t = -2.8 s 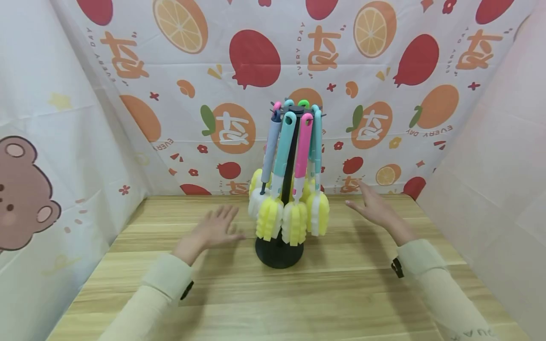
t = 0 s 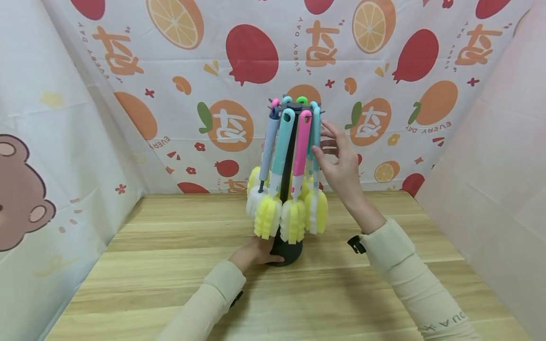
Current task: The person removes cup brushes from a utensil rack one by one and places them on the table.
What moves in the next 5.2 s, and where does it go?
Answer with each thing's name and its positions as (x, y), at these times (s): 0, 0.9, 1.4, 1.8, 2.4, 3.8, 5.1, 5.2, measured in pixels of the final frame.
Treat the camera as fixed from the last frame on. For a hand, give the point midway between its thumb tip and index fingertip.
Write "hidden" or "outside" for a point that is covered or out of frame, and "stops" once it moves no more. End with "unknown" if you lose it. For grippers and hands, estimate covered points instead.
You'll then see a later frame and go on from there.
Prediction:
teal-handled sponge cup brush: (317, 172) (318, 171) (321, 172) (324, 172) (330, 176) (351, 190) (372, 228) (375, 230)
right hand: (303, 134) (304, 132) (307, 131) (310, 131) (323, 133) (342, 150) (349, 186) (351, 189)

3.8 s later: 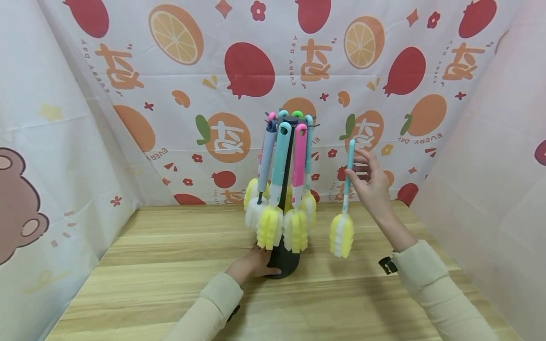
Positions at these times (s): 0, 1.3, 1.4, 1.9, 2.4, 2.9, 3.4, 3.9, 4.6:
teal-handled sponge cup brush: (346, 199) (364, 236) (368, 238) (374, 243) (380, 249) (384, 257) (386, 262) stops
right hand: (336, 160) (345, 195) (347, 198) (353, 205) (358, 212) (357, 223) (359, 232) stops

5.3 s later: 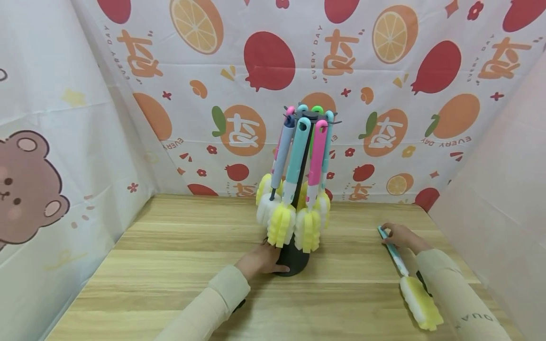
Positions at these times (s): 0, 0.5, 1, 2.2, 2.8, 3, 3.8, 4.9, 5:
teal-handled sponge cup brush: (324, 172) (324, 172) (324, 172) (325, 173) (328, 171) (329, 171) (334, 175) (341, 187) (341, 188)
right hand: (370, 237) (365, 219) (344, 161) (315, 134) (321, 131) (321, 130) (330, 133) (333, 147) (334, 148)

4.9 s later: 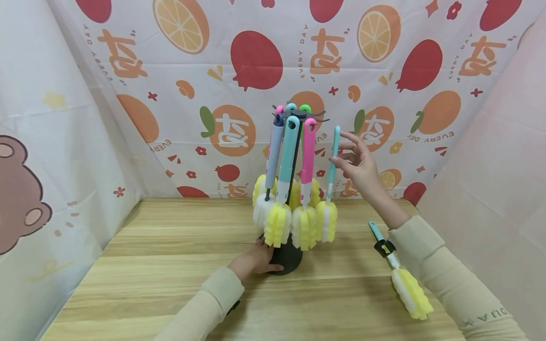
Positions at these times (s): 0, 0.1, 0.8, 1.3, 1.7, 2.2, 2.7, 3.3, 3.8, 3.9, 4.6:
teal-handled sponge cup brush: (331, 185) (331, 186) (341, 189) (350, 197) (356, 209) (365, 224) (370, 234) (373, 248) (371, 254) (371, 254) (370, 259)
right hand: (323, 145) (323, 146) (334, 151) (341, 156) (345, 166) (347, 179) (353, 189) (350, 205) (343, 211) (344, 213) (340, 219)

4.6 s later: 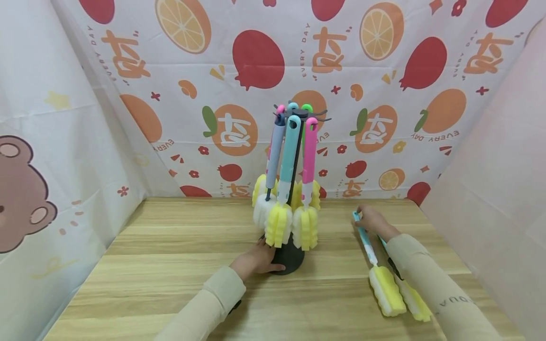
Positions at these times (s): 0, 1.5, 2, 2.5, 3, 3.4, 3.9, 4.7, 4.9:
right hand: (343, 219) (341, 230) (340, 229) (341, 230) (343, 230) (344, 231) (344, 231) (340, 196) (332, 167)

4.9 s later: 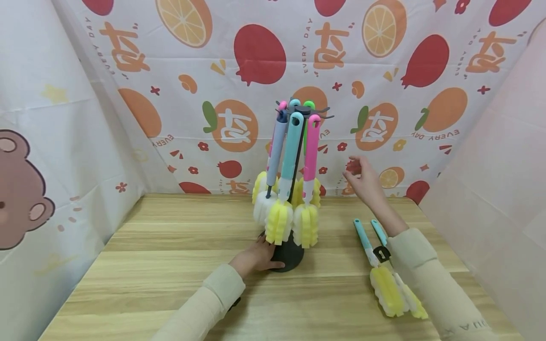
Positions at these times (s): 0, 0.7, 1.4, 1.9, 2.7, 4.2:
pink-handled sponge cup brush: (309, 182) (309, 182) (307, 182) (309, 180) (316, 185) (341, 214)
right hand: (333, 165) (300, 144) (295, 140) (296, 138) (303, 143) (326, 167)

